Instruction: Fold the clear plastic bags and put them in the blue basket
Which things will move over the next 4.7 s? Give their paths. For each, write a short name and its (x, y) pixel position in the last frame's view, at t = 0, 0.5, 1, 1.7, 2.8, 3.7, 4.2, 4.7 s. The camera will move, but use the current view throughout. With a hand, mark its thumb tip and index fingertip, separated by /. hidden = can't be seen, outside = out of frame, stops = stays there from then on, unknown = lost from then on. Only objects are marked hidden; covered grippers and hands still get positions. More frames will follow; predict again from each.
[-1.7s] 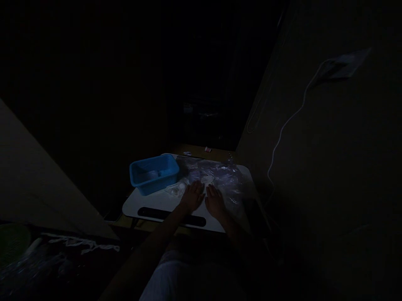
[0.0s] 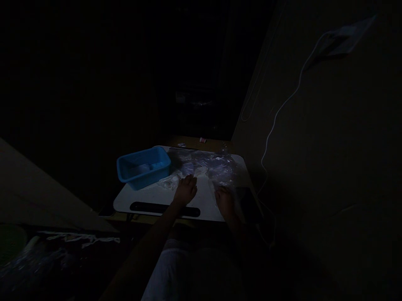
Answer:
clear plastic bag: (206, 189) (207, 196) (199, 198) (194, 198) (194, 194) (202, 198) (205, 187) (198, 192)
left hand: (195, 187)/(197, 179) (204, 190)/(207, 188) (194, 186)/(193, 188) (181, 191)/(178, 193) (174, 182)/(176, 182) (196, 187)/(199, 187) (195, 174)/(192, 174) (187, 202)/(186, 199)
right hand: (218, 192)/(213, 195) (212, 183)/(209, 186) (206, 190)/(206, 190) (211, 184)/(210, 187) (214, 186)/(214, 191) (205, 187)/(205, 190) (212, 178)/(211, 180) (208, 197)/(205, 199)

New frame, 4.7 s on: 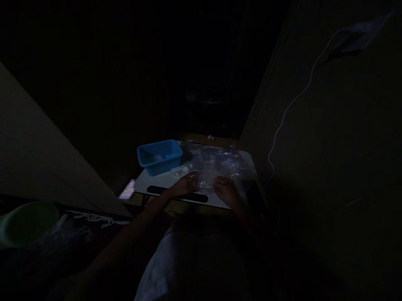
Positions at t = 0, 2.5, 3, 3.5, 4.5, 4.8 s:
left hand: (197, 189)/(195, 186) (189, 169)/(188, 166) (195, 173)/(193, 172) (196, 172)/(195, 169) (200, 185)/(200, 178) (200, 185)/(199, 177)
right hand: (215, 186)/(212, 188) (209, 192)/(207, 184) stops

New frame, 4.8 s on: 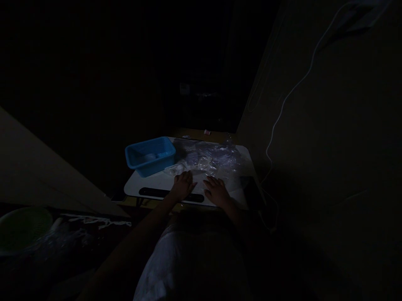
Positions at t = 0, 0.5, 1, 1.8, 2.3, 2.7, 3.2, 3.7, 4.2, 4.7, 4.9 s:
right hand: (205, 190)/(202, 181) (205, 191)/(202, 181) (205, 191)/(203, 181) (198, 172)/(196, 172) (201, 179)/(198, 179) stops

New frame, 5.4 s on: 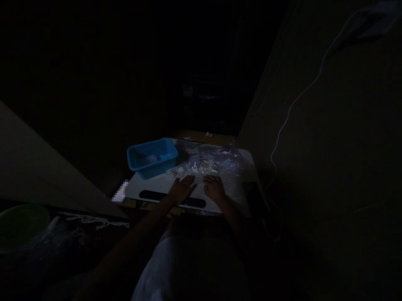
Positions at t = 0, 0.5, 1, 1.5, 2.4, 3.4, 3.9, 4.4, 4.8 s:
clear plastic bag: (202, 191) (203, 191) (204, 192) (204, 192) (203, 192) (215, 191) stops
left hand: (193, 187)/(197, 182) (194, 191)/(198, 183) (195, 194)/(199, 184) (194, 195)/(199, 184) (192, 181)/(195, 177) (206, 192)/(204, 180) unknown
right hand: (205, 185)/(200, 182) (206, 185)/(201, 182) (206, 186)/(202, 185) (207, 185)/(203, 184) (206, 186)/(202, 185) (225, 175)/(222, 169) (228, 178)/(228, 176) (227, 181)/(226, 176) (223, 182)/(222, 173)

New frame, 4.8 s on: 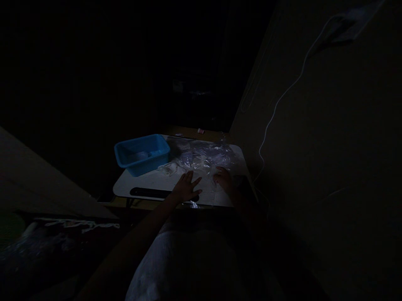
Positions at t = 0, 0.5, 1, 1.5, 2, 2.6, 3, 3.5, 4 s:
right hand: (215, 177)/(214, 168) (206, 178)/(205, 170) unknown

